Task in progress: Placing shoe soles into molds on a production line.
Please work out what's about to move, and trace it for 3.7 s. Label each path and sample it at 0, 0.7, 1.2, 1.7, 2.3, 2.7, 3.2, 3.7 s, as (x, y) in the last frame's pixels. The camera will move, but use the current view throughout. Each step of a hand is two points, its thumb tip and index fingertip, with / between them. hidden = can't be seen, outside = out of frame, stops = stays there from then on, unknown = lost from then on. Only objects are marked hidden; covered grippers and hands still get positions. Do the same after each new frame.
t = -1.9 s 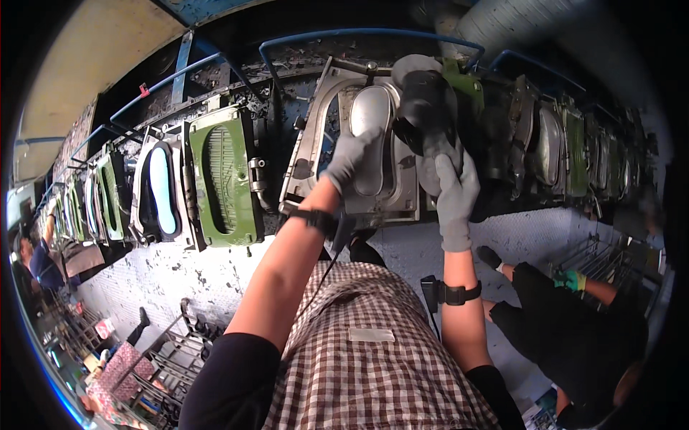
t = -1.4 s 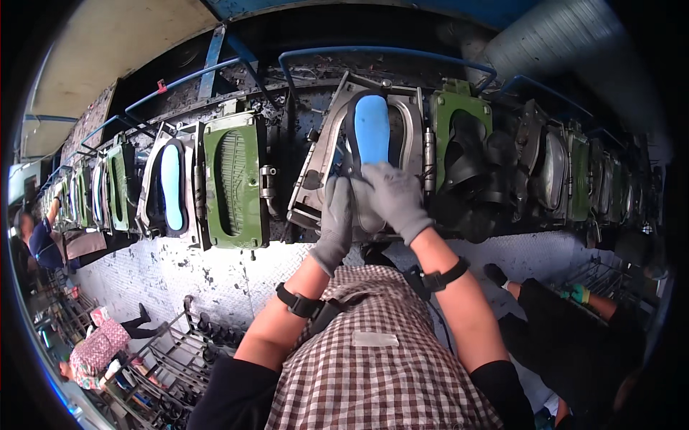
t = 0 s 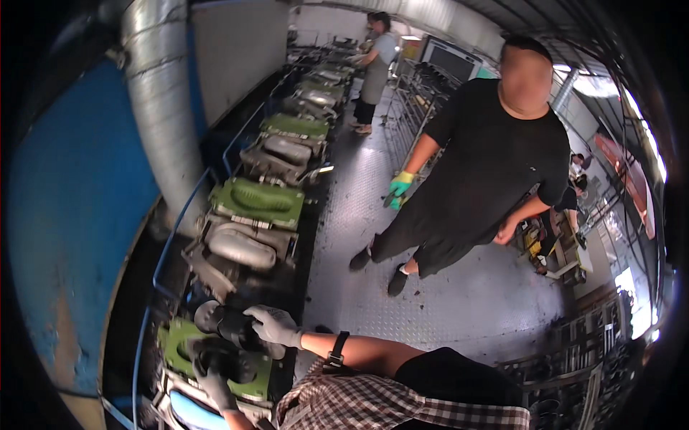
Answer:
black sandal with blue insole: (237, 326) (272, 180) (221, 201) (242, 260) (231, 249) (222, 234) stops
black sandal with blue insole: (221, 360) hidden hidden (271, 206) (271, 206) (271, 206) (250, 189) (305, 135)
left hand: (213, 363)/(197, 353) (254, 259)/(231, 259) (222, 267)/(230, 265) (238, 276)/(228, 281) (219, 248)/(203, 258) (279, 221)/(245, 216) (250, 189)/(234, 184) (304, 138)/(279, 131)
right hand: (252, 321)/(245, 307) (313, 227)/(308, 221) (253, 210)/(248, 207) (273, 273)/(253, 260) (241, 248)/(228, 237) (316, 191)/(310, 180) (437, 113)/(426, 109) (363, 152)/(354, 151)

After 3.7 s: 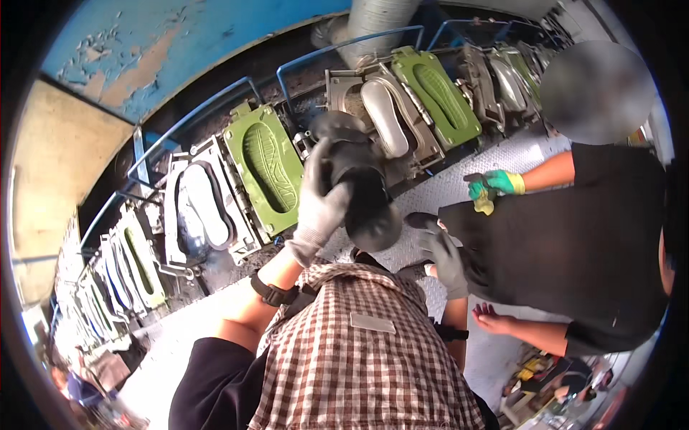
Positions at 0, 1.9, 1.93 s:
black sandal with blue insole: (355, 181) (384, 111) (383, 113)
left hand: (349, 185)/(332, 140) (372, 109)/(351, 106) (370, 109)/(348, 108)
right hand: (439, 243)/(437, 224) (388, 121)/(385, 106) (388, 122)/(384, 107)

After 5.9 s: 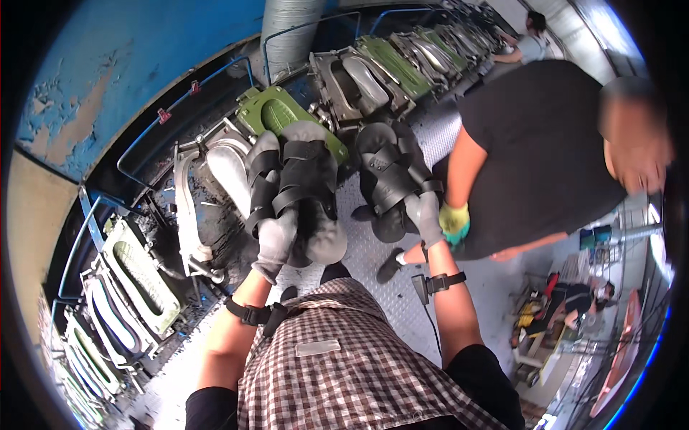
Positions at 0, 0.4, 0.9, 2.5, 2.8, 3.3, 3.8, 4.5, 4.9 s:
black sandal with blue insole: (265, 188) (342, 90) (328, 89) (235, 183) (237, 184) (233, 177) stops
black sandal with blue insole: (310, 191) (379, 83) hidden hidden hidden hidden hidden (391, 53) (391, 53)
black sandal with blue insole: (382, 183) (412, 91) hidden hidden hidden hidden hidden hidden (402, 61)
black sandal with blue insole: (413, 170) (432, 81) hidden hidden hidden hidden hidden hidden (418, 61)
left hand: (291, 213)/(289, 202) (371, 103)/(369, 99) (353, 101)/(353, 108) (224, 161)/(204, 166) (240, 168)/(231, 151) (249, 185)/(242, 174) (253, 183)/(248, 167) (253, 192)/(246, 195) (363, 178)/(335, 171)
right hand: (407, 190)/(413, 176) (428, 93)/(432, 92) (354, 116)/(351, 113) (250, 169)/(243, 149) (312, 138)/(307, 124) (384, 114)/(383, 104) (407, 110)/(405, 104) (400, 93)/(394, 88) (400, 86)/(405, 79)

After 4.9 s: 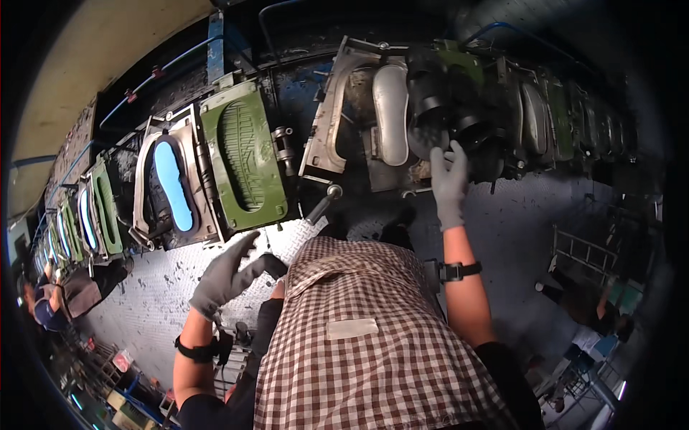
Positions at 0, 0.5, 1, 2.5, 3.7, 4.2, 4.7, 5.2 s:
black sandal with blue insole: (427, 105) (439, 99) (382, 111) (406, 111) stops
black sandal with blue insole: (463, 120) (463, 120) (463, 120) (463, 120) (463, 120) (530, 132) (562, 131) (550, 97)
black sandal with blue insole: (490, 131) (490, 131) (490, 131) (490, 131) (490, 131) (559, 124) (572, 128) (572, 128)
left hand: (264, 264)/(255, 232) (396, 106)/(390, 106) (390, 181)/(375, 173) (201, 312)/(196, 310) (470, 159)/(461, 132) (518, 135)/(513, 126) (530, 108)/(515, 108) (520, 111)/(518, 110)
right hand: (435, 152)/(454, 142) (442, 127)/(445, 117) (386, 159)/(379, 147) (451, 138)/(446, 121) (510, 159)/(528, 138) (563, 137)/(569, 122) (566, 148)/(563, 141) (538, 114)/(533, 104)

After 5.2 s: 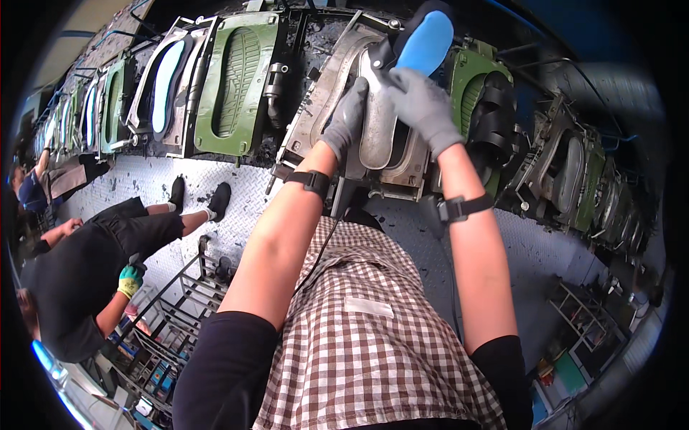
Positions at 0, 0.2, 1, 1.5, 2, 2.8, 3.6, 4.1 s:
black sandal with blue insole: (420, 54) (396, 44) (374, 117) (389, 104) (415, 96) stops
black sandal with blue insole: (491, 127) (491, 127) (491, 127) (491, 127) (491, 127) (592, 187) (564, 133) (546, 183)
left hand: (364, 79)/(384, 82) (357, 109)/(378, 110) (393, 101)/(370, 89) (401, 82)/(384, 60) (465, 144)/(455, 95) (567, 165)/(555, 149) (554, 173)/(549, 163) (520, 231)/(524, 224)
right hand: (394, 82)/(394, 69) (377, 91)/(372, 79) (392, 141)/(408, 125) (405, 119)/(414, 111) (502, 168)/(512, 157) (592, 210)/(589, 200) (558, 155)/(555, 146) (541, 219)/(539, 205)

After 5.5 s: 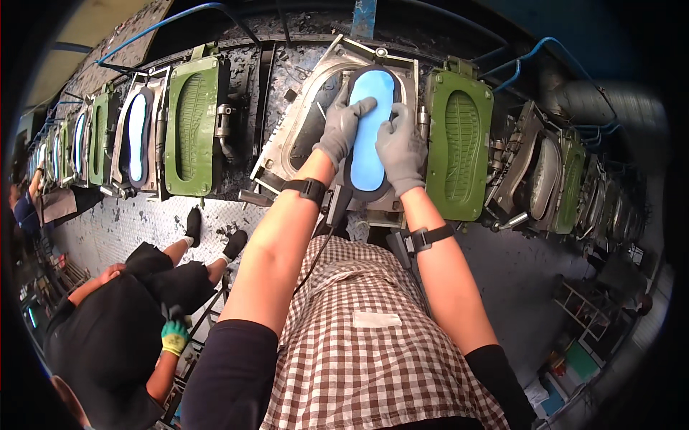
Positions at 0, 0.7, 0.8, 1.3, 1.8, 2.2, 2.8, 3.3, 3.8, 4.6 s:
black sandal with blue insole: (371, 131) (227, 249) stops
pair of black strap sandals: outside outside outside outside outside outside (262, 428) (369, 396) (545, 281) (593, 271)
pair of black strap sandals: outside outside outside outside outside outside outside (515, 367) (590, 339) (590, 339)
left hand: (377, 106)/(366, 88) (302, 319)/(281, 314) (302, 342)/(286, 339) (306, 413)/(301, 411) outside outside outside outside/(351, 419) (545, 324)/(531, 314) (538, 286)/(526, 279)
right hand: (387, 125)/(394, 110) (342, 247)/(327, 232) (329, 276)/(313, 266) (250, 405)/(236, 405) outside outside (251, 422)/(240, 413) (512, 361)/(527, 349) (550, 351)/(562, 338) (575, 308)/(588, 294)

